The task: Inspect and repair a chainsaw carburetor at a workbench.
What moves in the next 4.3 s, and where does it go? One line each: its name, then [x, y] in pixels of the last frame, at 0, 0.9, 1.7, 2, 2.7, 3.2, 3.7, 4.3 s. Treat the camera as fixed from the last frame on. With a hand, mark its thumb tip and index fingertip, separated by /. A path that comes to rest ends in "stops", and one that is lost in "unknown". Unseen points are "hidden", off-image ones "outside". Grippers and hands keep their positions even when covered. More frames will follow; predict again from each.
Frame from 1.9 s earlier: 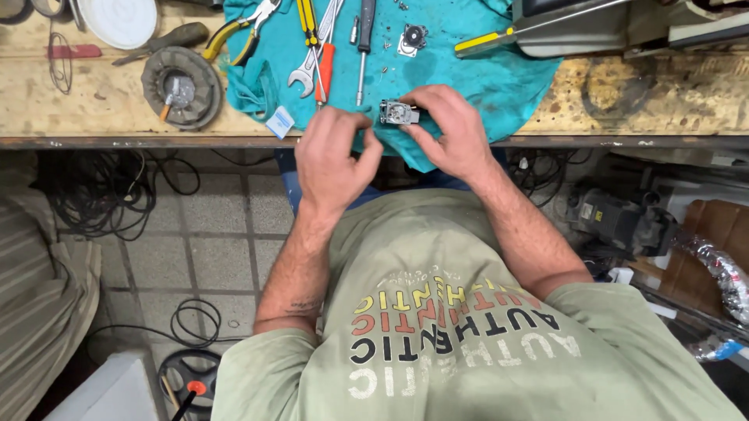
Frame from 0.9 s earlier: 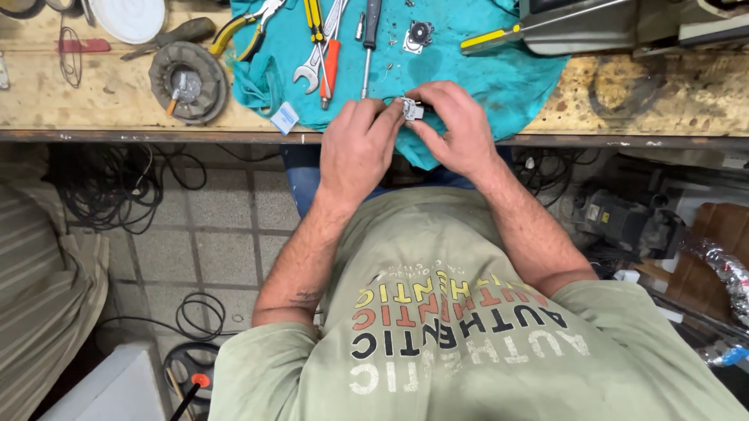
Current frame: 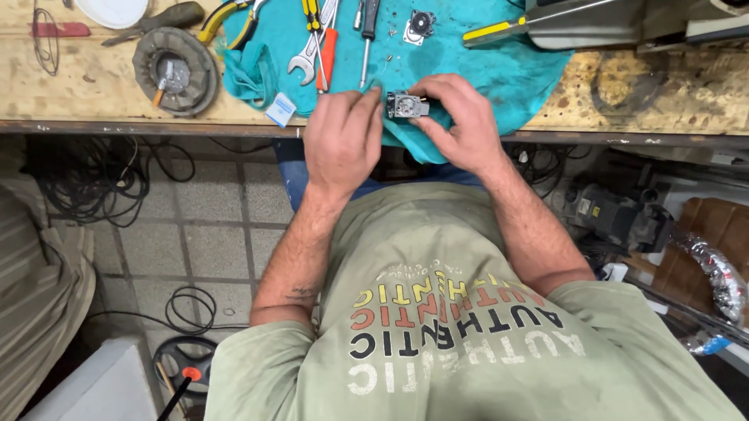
small metal carburetor body: [406, 106] [420, 111] [420, 112] [430, 131] [441, 140] [445, 140] [441, 128] [432, 88]
left hand: [379, 104]/[377, 86] [405, 124]/[404, 105] [410, 131]/[396, 124] [418, 159]/[398, 112] [437, 157]/[421, 112] [440, 161]/[423, 114] [437, 150]/[421, 103] [386, 79]/[378, 72]
right hand: [412, 123]/[416, 89] [419, 128]/[417, 95] [423, 129]/[421, 96] [432, 145]/[439, 111] [444, 156]/[450, 116] [444, 160]/[452, 117] [441, 143]/[449, 108] [437, 106]/[443, 71]

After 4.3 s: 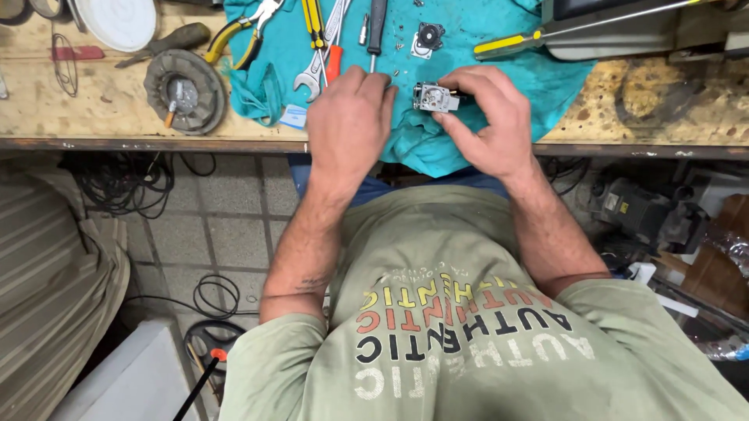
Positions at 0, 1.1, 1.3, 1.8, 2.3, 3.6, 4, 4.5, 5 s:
small metal carburetor body: [435, 98] [437, 96] [437, 97] [440, 99] [444, 106] stops
left hand: [389, 89]/[380, 82] [390, 49]/[375, 52] [389, 50]/[374, 53] [421, 96]/[417, 85] [430, 109]/[422, 106] [429, 125]/[425, 122] stops

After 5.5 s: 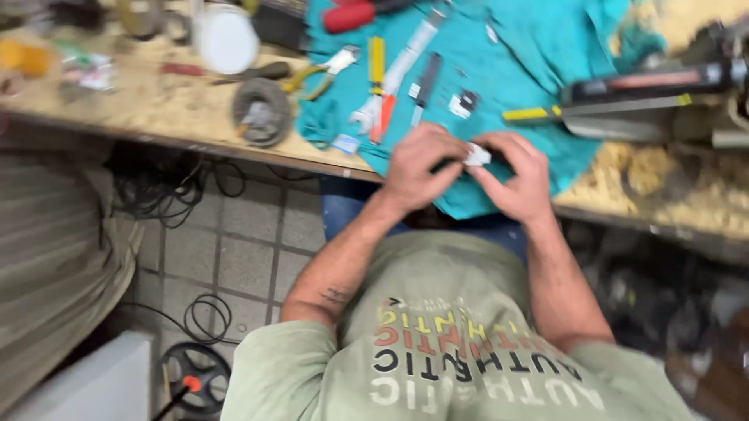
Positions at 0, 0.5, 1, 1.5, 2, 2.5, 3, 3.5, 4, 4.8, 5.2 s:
small metal carburetor body: [475, 154] [475, 161] [494, 157] [492, 162] [489, 163] [488, 165] [488, 165] [489, 164] [489, 164] [477, 157] [479, 153]
thin metal wire: [438, 209] [451, 204] hidden hidden hidden hidden [433, 221] [452, 220] [428, 223] hidden hidden
left hand: [464, 156]/[466, 158] [472, 162]/[471, 162] [480, 156]/[481, 162] [484, 164]/[476, 169] [479, 170]/[474, 169] [478, 172]/[473, 169] [477, 173]/[474, 170] [481, 170]/[481, 169] [475, 169]/[470, 169] [438, 136]/[434, 134] [463, 155]/[458, 154]
right hand: [471, 166]/[477, 142] [466, 167]/[474, 146] [486, 167]/[491, 146] [483, 170]/[489, 151] [479, 180]/[488, 151] [477, 181]/[488, 152] [478, 182]/[487, 153] [479, 179]/[488, 151] [480, 180]/[491, 152] [476, 171]/[486, 146] [476, 174]/[493, 139]

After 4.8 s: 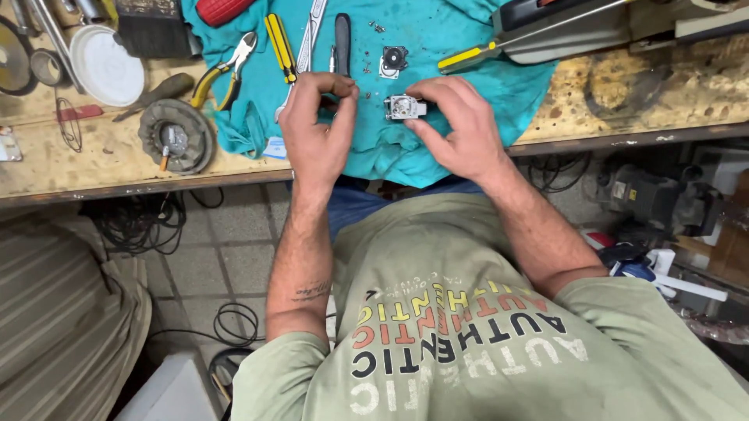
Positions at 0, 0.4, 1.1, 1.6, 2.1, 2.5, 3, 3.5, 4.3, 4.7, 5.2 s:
left hand: [352, 95]/[344, 94] [387, 110]/[379, 111] [411, 158]/[410, 144] [378, 109]/[380, 96] [395, 110]/[393, 95] stops
right hand: [410, 123]/[413, 91] [411, 127]/[418, 82] [418, 143]/[418, 141] [400, 127]/[411, 81] [409, 122]/[409, 88] stops

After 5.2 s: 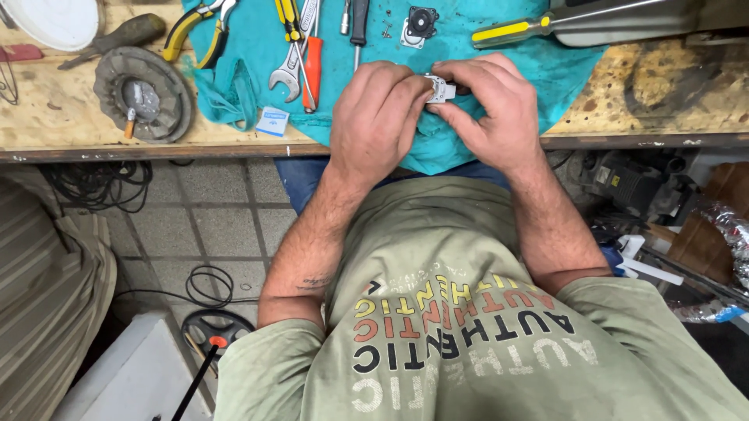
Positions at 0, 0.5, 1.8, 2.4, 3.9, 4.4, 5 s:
small metal carburetor body: [439, 89] [438, 90] [439, 89] [438, 90] [438, 92] [439, 93] [491, 97]
left hand: [427, 93]/[427, 78] [431, 82]/[427, 78] [428, 85]/[422, 77] [428, 86]/[422, 78] [427, 83]/[422, 78] [413, 80]/[407, 74] [386, 106]/[379, 101]
right hand: [432, 109]/[438, 70] [432, 108]/[438, 69] [432, 107]/[436, 68] [432, 108]/[434, 67] [434, 109]/[435, 69] [434, 114]/[443, 72] [478, 106]/[493, 85]

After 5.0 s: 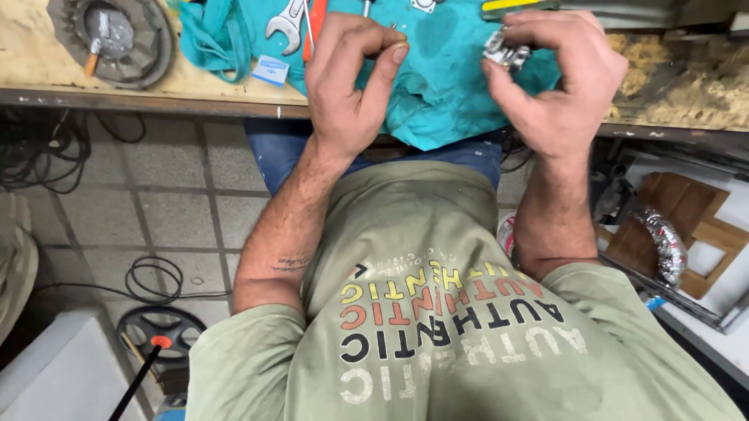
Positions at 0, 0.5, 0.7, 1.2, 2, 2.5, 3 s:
small metal carburetor body: [506, 51] [474, 52] [489, 38] [474, 44] [505, 29] [457, 51] [455, 53]
left hand: [402, 50]/[396, 41] [397, 54]/[391, 45] [396, 55]/[391, 46] [398, 55]/[390, 46] [399, 54]/[393, 45] [436, 55]/[437, 38] [436, 57]/[437, 44]
right hand: [490, 62]/[511, 35] [460, 72]/[465, 26] [470, 60]/[494, 20] [451, 63]/[467, 17] [513, 44]/outside [456, 72]/[472, 33] [457, 76]/[464, 16]

